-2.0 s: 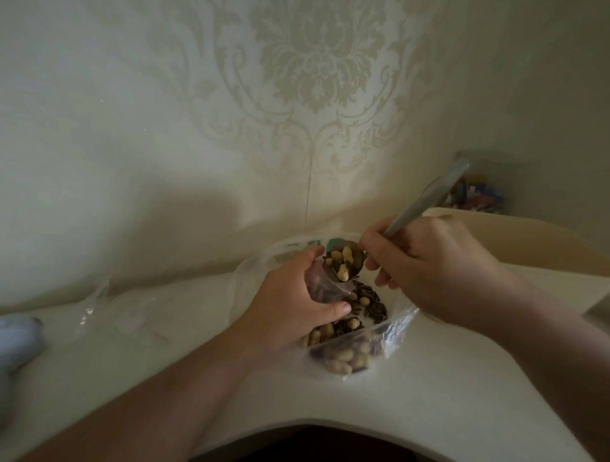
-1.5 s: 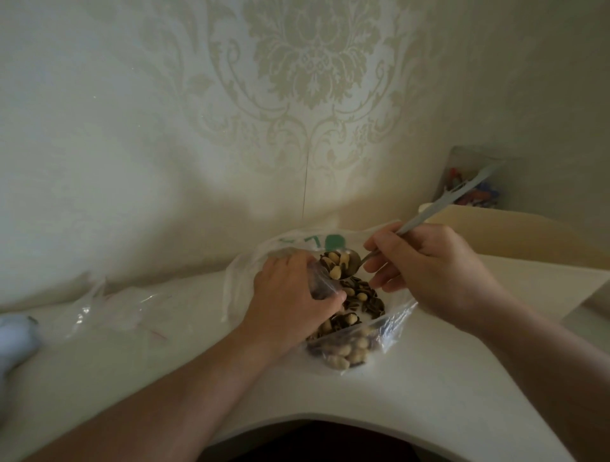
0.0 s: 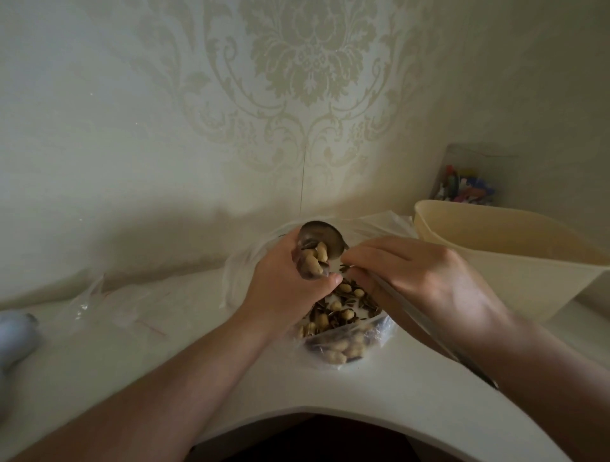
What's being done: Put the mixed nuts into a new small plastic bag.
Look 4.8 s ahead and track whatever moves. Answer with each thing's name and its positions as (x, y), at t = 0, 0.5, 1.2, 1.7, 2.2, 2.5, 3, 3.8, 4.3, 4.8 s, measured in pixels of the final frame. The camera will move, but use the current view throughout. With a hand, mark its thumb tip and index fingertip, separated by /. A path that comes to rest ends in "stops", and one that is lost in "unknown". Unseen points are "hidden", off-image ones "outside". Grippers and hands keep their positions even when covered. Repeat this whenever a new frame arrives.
long metal spoon: (396, 297) (381, 287) (408, 282) (385, 261) (366, 266) (369, 273) (376, 253) (397, 217) (363, 235) (370, 242)
small zip bag filled with nuts: (312, 267) (309, 263) (309, 282) (285, 299) (281, 293) (286, 285) (296, 267) (310, 272) (306, 269) (297, 266)
large clear bag of mixed nuts: (338, 310) (338, 310) (338, 310) (338, 310) (338, 310) (338, 310) (337, 289) (335, 294) stops
left hand: (339, 275)/(330, 244) (341, 272)/(307, 226) (337, 291)/(320, 279) (307, 281)/(303, 280) (300, 275)/(295, 287) (304, 273)/(310, 269) (312, 262)/(312, 261) (322, 281)/(316, 279) (325, 275)/(312, 273) (317, 272)/(313, 264)
right hand: (360, 263)/(350, 255) (354, 266)/(345, 257) (374, 272)/(362, 266) (380, 255)/(362, 257) (359, 260)/(346, 259) (369, 266)/(357, 268) (363, 253)/(357, 274) (374, 221)/(369, 230) (356, 228)/(350, 230) (358, 237)/(354, 232)

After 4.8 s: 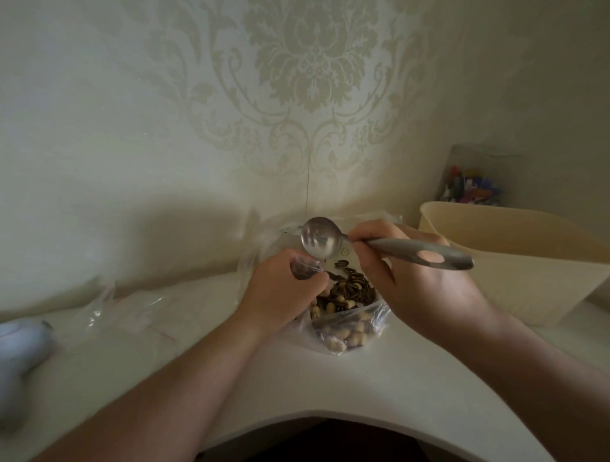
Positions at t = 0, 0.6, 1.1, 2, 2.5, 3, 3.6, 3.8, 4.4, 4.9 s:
long metal spoon: (376, 245) (387, 316) (391, 326) (370, 262) (381, 303) (405, 328) stops
small zip bag filled with nuts: (304, 271) (299, 265) (304, 267) (298, 268) (302, 263) (321, 263) (355, 234) (337, 243) (337, 247) (336, 254)
left hand: (324, 276)/(319, 268) (324, 250)/(310, 248) (307, 272)/(300, 249) (308, 276)/(299, 257) (308, 259)/(304, 246) (332, 276)/(320, 243) (345, 251)/(345, 233) (337, 261)/(341, 250) (343, 254)/(341, 246) (343, 248)/(349, 239)
right hand: (364, 241)/(360, 235) (393, 303)/(362, 293) (409, 290)/(368, 284) (362, 265)/(352, 271) (377, 300)/(352, 277) (349, 256)/(344, 260) (358, 243)/(348, 237) (348, 252)/(339, 238) (349, 251)/(337, 241) (343, 259)/(338, 234)

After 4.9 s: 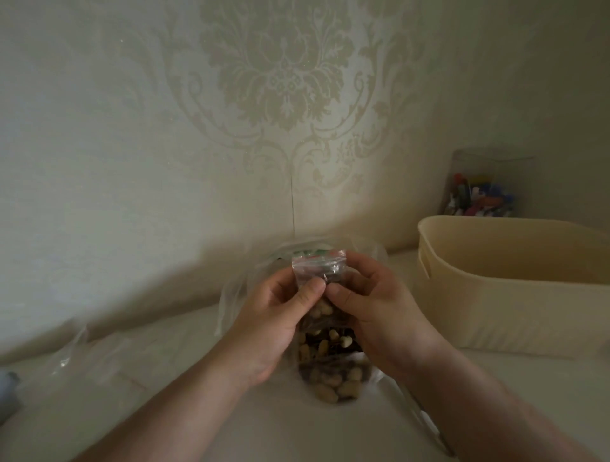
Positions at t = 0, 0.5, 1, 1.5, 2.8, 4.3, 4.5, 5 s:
small zip bag filled with nuts: (320, 286) (324, 294) (320, 298) (314, 299) (318, 301) (325, 309) (317, 306) (310, 308)
left hand: (325, 280)/(333, 268) (325, 286)/(326, 274) (306, 269)/(310, 270) (302, 264)/(306, 268) (308, 273)/(312, 269) (319, 281)/(326, 277) (307, 273)/(314, 274) (305, 271)/(313, 273)
right hand: (329, 290)/(323, 261) (337, 282)/(322, 273) (341, 267)/(333, 271) (338, 266)/(336, 274) (337, 271)/(331, 277) (329, 278)/(327, 283) (326, 276)/(330, 282) (324, 275)/(320, 280)

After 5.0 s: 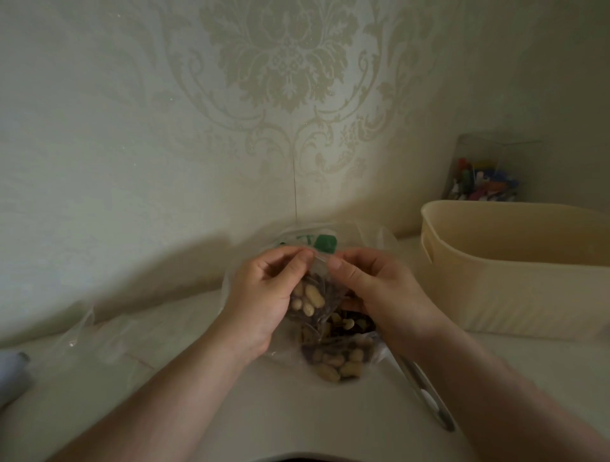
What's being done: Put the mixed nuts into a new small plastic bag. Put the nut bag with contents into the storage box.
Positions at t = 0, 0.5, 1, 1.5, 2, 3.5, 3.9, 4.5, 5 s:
small zip bag filled with nuts: (313, 291) (314, 293) (332, 252) (323, 271) (323, 279) (477, 153) (521, 204) (525, 284) (497, 287)
cream plastic storage box: (522, 268) (522, 268) (522, 268) (522, 268) (522, 268) (522, 268) (526, 272) (579, 266) (581, 265)
left hand: (308, 254)/(316, 257) (309, 254)/(318, 259) (321, 269)/(326, 259) (318, 263)/(321, 253) (310, 262)/(321, 254) (410, 193)/(423, 190) (430, 201)/(419, 219) (449, 199)/(457, 206) (449, 199)/(452, 213)
right hand: (327, 258)/(323, 264) (328, 264)/(326, 272) (352, 247)/(350, 258) (335, 257)/(322, 263) (335, 256)/(323, 261) (486, 136)/(478, 134) (515, 194)/(512, 193) (536, 283)/(519, 281) (498, 302)/(497, 297)

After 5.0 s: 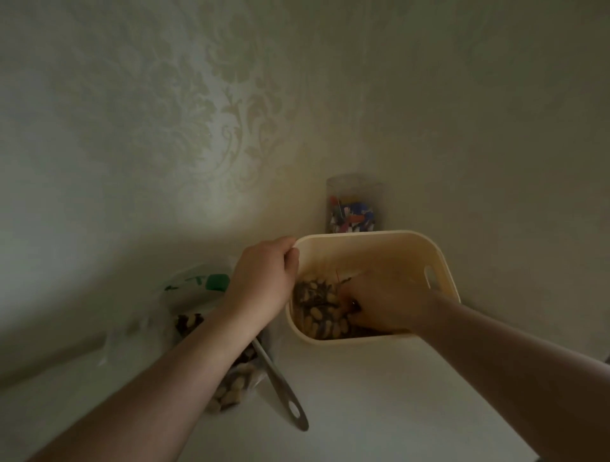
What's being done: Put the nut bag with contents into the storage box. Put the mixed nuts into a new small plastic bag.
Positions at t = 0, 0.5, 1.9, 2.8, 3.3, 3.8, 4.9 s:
long metal spoon: (267, 362) (267, 362) (267, 362) (267, 362) (267, 362) (267, 362) (250, 354)
small clear zip bag: hidden hidden (107, 324) (190, 304) (210, 303) (191, 327) (156, 339)
cream plastic storage box: (372, 288) (356, 291) (326, 299) stops
left hand: (295, 244)/(303, 252) (281, 250)/(292, 245) (79, 300)/(89, 298) (179, 309)/(174, 305) (188, 314)/(180, 290) (211, 343)/(207, 297) (155, 347)/(165, 333)
right hand: (346, 316)/(345, 313) (308, 275)/(319, 290) (177, 345)/(179, 327) (214, 304)/(211, 303) (225, 299)/(225, 313) (212, 315)/(209, 328) (255, 342)/(240, 352)

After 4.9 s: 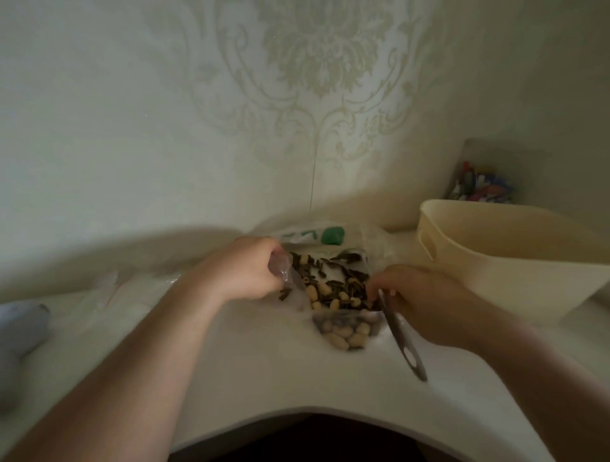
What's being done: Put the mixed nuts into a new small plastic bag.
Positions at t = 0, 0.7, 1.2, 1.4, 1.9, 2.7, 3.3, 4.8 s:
long metal spoon: (384, 303) (418, 260) (386, 274) (400, 253) (363, 235) (369, 238) (398, 225) (446, 202)
small clear zip bag: (280, 267) (274, 207) (262, 208) (276, 207) (282, 254) (294, 232) (312, 250) (311, 249)
large clear bag of mixed nuts: (335, 291) (334, 285) (325, 277) (339, 280) (327, 282) (335, 285) (339, 288) (339, 288)
left hand: (280, 273)/(287, 263) (283, 212)/(285, 193) (280, 218)/(280, 196) (287, 212)/(292, 186) (281, 256)/(283, 247) (300, 247)/(305, 230) (307, 258)/(322, 238) (334, 266)/(313, 252)
right hand: (382, 293)/(368, 299) (386, 258)/(372, 257) (346, 283)/(333, 288) (356, 260)/(342, 264) (348, 235)/(335, 233) (346, 239)/(345, 268) (374, 223)/(365, 249) (411, 200)/(391, 225)

